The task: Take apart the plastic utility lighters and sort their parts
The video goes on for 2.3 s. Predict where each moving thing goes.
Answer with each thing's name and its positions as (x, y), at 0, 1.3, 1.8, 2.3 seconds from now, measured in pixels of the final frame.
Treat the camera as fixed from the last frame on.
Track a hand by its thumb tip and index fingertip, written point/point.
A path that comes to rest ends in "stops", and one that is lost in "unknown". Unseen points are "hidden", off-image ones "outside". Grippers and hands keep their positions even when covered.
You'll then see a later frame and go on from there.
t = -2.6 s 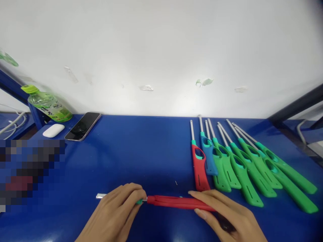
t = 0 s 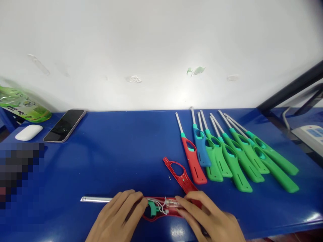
red utility lighter body: (163, 207) (166, 205) (164, 203) (155, 206)
metal nozzle tube with wires: (101, 200) (103, 201) (103, 201) (87, 200)
green plastic trigger: (152, 208) (145, 182) stops
left hand: (133, 219)/(146, 202) (148, 200)/(161, 186) (153, 220)/(159, 212) (128, 198)/(139, 191)

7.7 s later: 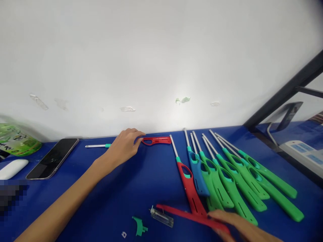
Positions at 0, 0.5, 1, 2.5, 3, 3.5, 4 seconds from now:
red lighter cover half: hidden (170, 162) (155, 139) (155, 140) (160, 139) (161, 139) (160, 136)
purple-handled screwdriver: hidden (212, 167) (218, 169) (209, 175) (206, 176) (205, 177) (203, 178)
left hand: (147, 142)/(146, 136) (148, 158)/(155, 161) (146, 142)/(146, 136) (145, 145)/(146, 136) (160, 143)/(158, 136) (161, 142)/(159, 136) (160, 139)/(159, 133)

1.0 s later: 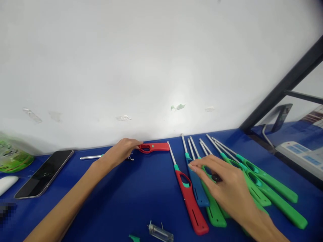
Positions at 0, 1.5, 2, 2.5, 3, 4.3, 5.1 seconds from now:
metal nozzle tube with wires: (96, 157) (96, 157) (96, 157) (96, 157) (96, 157) (97, 156) (107, 149)
purple-handled screwdriver: (216, 177) (208, 184) (205, 185) (204, 186) (202, 187) (202, 189) (229, 190)
left hand: (143, 150)/(144, 144) (143, 153)/(143, 144) (158, 150)/(156, 144) (159, 150)/(157, 143) (158, 147)/(156, 140) (138, 147)/(137, 140) (108, 153)/(107, 147)
right hand: (195, 165)/(191, 167) (189, 173)/(185, 175) (188, 174)/(183, 176) (187, 175)/(182, 177) (186, 175)/(181, 178) (187, 177)/(181, 180) (180, 193)/(179, 177)

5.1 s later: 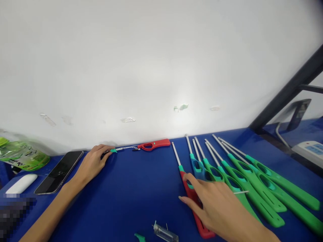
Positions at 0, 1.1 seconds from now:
metal nozzle tube with wires: (114, 150) (108, 155)
green plastic trigger: (140, 238) (111, 221)
clear fuel tank: (166, 233) (130, 232)
purple-handled screwdriver: (237, 193) (184, 218)
left hand: (114, 154)/(113, 148) (116, 228)/(117, 214)
right hand: (185, 195)/(184, 178) (142, 230)/(139, 231)

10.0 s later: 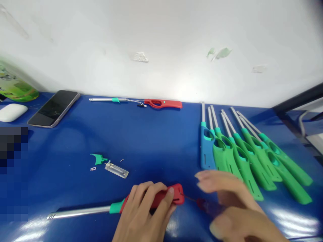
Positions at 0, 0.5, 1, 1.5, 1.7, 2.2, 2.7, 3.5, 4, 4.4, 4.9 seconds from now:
red utility lighter: (146, 200) (146, 201) (147, 201) (146, 202) (145, 202) (148, 203) (146, 204) (158, 209) (162, 217) (163, 214) (164, 214)
purple-handled screwdriver: (206, 205) (206, 200) (228, 213) hidden hidden hidden (127, 152) (173, 151) stops
tiny metal screw: hidden hidden (180, 193) (179, 192) (179, 193) (146, 170) (108, 158) (109, 167) stops
left hand: (166, 202)/(172, 191) (168, 203)/(173, 192) (165, 202)/(172, 191) (167, 203)/(172, 191) (168, 204)/(173, 192) (171, 206)/(174, 195) (171, 206)/(171, 196) (133, 225)/(144, 210) (140, 222)/(147, 210) (133, 222)/(147, 212) (137, 229)/(154, 209)
right hand: (212, 210)/(205, 226) (216, 205)/(209, 217) (191, 200)/(193, 195) (187, 193)/(182, 197) (187, 191)/(181, 194) (150, 169)/(149, 175) (112, 153)/(116, 152) (163, 224)/(170, 203) (180, 226)/(171, 206) (175, 217)/(163, 204) (177, 218)/(162, 201)

